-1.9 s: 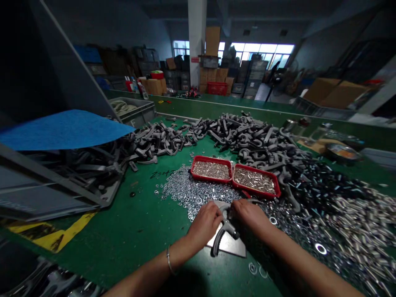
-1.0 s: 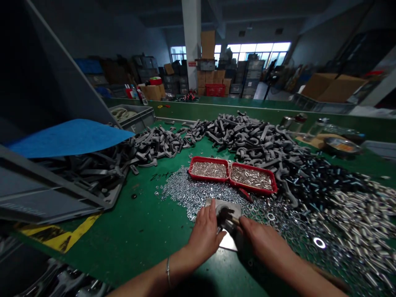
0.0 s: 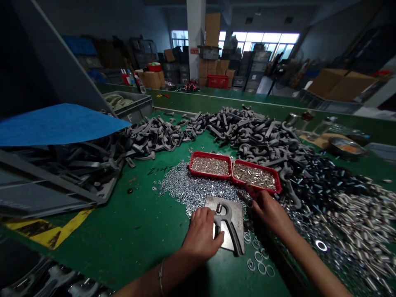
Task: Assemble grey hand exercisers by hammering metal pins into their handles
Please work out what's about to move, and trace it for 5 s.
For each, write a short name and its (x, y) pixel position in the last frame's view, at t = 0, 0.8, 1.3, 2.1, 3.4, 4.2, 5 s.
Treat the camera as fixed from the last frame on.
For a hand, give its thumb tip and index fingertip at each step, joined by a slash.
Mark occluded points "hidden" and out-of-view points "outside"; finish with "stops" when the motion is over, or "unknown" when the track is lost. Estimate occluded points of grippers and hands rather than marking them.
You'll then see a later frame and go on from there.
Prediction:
grey hand exerciser: (226, 224) (222, 223) (224, 221) (222, 222) (219, 221) (221, 223) (222, 223)
red-handled screwdriver: (252, 192) (238, 206) (257, 205) hidden (257, 204) stops
left hand: (220, 233)/(219, 216) (220, 233)/(218, 214) (222, 232)/(219, 212) (202, 161)/(202, 162) (205, 197)/(206, 197) (220, 214)/(221, 216) (218, 203)/(222, 203)
right hand: (254, 200)/(256, 200) (228, 207)/(227, 209) (239, 205)/(235, 208) (218, 169)/(221, 170) (224, 218)/(223, 221) (240, 233)/(224, 220) (279, 254)/(278, 251)

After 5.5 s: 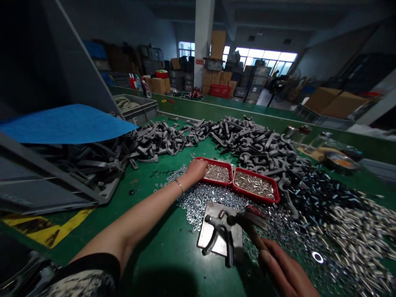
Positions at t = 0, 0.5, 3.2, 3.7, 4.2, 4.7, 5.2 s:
grey hand exerciser: (221, 230) (221, 229) (133, 223) stops
wooden-handled hammer: (256, 238) (247, 235) (259, 241) (265, 256) stops
grey slotted exerciser handle: hidden hidden (149, 156) (156, 160) (177, 212) (174, 220) (202, 255)
silver coil spring: hidden hidden hidden hidden (300, 227) (230, 246) (224, 260)
left hand: (209, 168)/(209, 168) (221, 206)/(222, 209) (154, 164)/(156, 165) (161, 165)/(157, 162) (179, 213)/(181, 209) (185, 218)/(186, 216) (222, 256)/(220, 253)
right hand: (261, 255)/(253, 244) (249, 245)/(246, 253) (262, 249)/(257, 238) (342, 257)/(342, 263) (303, 229)/(298, 226) (236, 242)/(233, 245) (230, 254)/(228, 261)

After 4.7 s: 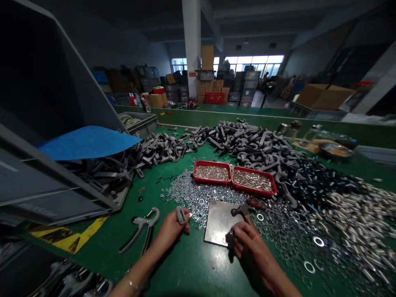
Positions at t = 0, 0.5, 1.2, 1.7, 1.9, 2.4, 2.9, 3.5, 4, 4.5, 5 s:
grey slotted exerciser handle: (181, 217) (208, 243) (218, 231) (219, 250) (219, 257) (171, 208) (214, 225) (225, 225) (231, 218) (229, 227) (228, 234)
silver coil spring: (232, 233) (227, 245) (243, 233) (235, 237) (222, 235) (174, 199) (195, 205) (221, 214) (227, 205) (221, 207) (222, 214)
black-knobbed adjustment screw: hidden hidden hidden hidden hidden hidden hidden hidden hidden (256, 218) (240, 236)
left hand: (191, 214)/(192, 213) (225, 242)/(224, 241) (221, 238)/(219, 223) (230, 262)/(227, 245) (217, 243)/(224, 245) (180, 201)/(181, 205) unknown
right hand: (237, 229)/(235, 233) (232, 239)/(231, 246) (241, 233)/(242, 231) (234, 237)/(234, 237) (219, 238)/(220, 239) (201, 200)/(202, 203) (223, 217)/(222, 223) (233, 241)/(229, 218) (309, 205)/(308, 204) (264, 219)/(264, 211) (245, 246)/(240, 236)

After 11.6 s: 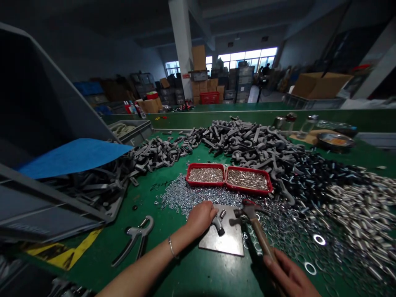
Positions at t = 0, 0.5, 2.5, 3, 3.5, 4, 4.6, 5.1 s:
wooden-handled hammer: (262, 240) (255, 232) (257, 228) stops
grey slotted exerciser handle: (217, 224) (217, 228) hidden (235, 257) (232, 263) (232, 273) (222, 237) (222, 237)
grey hooked exerciser handle: hidden hidden (295, 177) (214, 246) (219, 233) (226, 244) (211, 223) (211, 223)
silver coil spring: (223, 214) (223, 218) hidden (239, 225) (232, 231) (241, 245) (228, 219) (228, 219)
black-knobbed adjustment screw: (221, 232) (220, 236) hidden hidden hidden hidden (234, 238) (234, 238)
left hand: (216, 209)/(213, 214) (226, 241)/(217, 200) (301, 185)/(292, 178) (219, 223)/(221, 229) (222, 229)/(225, 236) (223, 250)/(229, 244) (225, 191)/(225, 188) (235, 176)/(235, 176)

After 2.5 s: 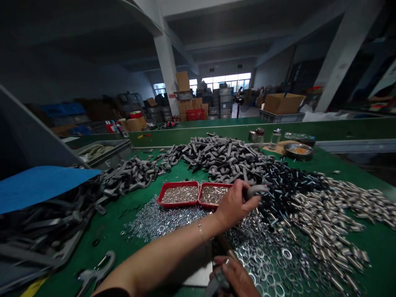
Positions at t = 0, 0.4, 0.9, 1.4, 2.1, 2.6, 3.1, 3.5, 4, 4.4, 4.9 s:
wooden-handled hammer: (224, 243) (224, 243) (224, 243) (224, 243) (224, 243) (224, 243) (224, 243) (216, 242) (208, 240) (216, 235) (213, 242)
grey slotted exerciser handle: hidden (200, 291) outside outside (191, 267) (191, 267) (191, 267) (191, 267) (191, 267) (191, 267) (194, 266)
grey hooked exerciser handle: (252, 192) (176, 282) (181, 264) (189, 276) (179, 251) (179, 251) (179, 251) (179, 251) (179, 251) (184, 247) (194, 240)
silver coil spring: hidden (206, 250) (198, 259) (206, 275) (198, 243) stops
left hand: (255, 201)/(249, 194) (178, 253)/(182, 259) (178, 260)/(185, 268) (178, 287)/(188, 276) (193, 212)/(194, 209) (207, 194)/(208, 194) (207, 194)/(208, 193) (207, 194)/(209, 194) (203, 193)/(204, 193) (180, 238)/(184, 239) (189, 244)/(186, 248)

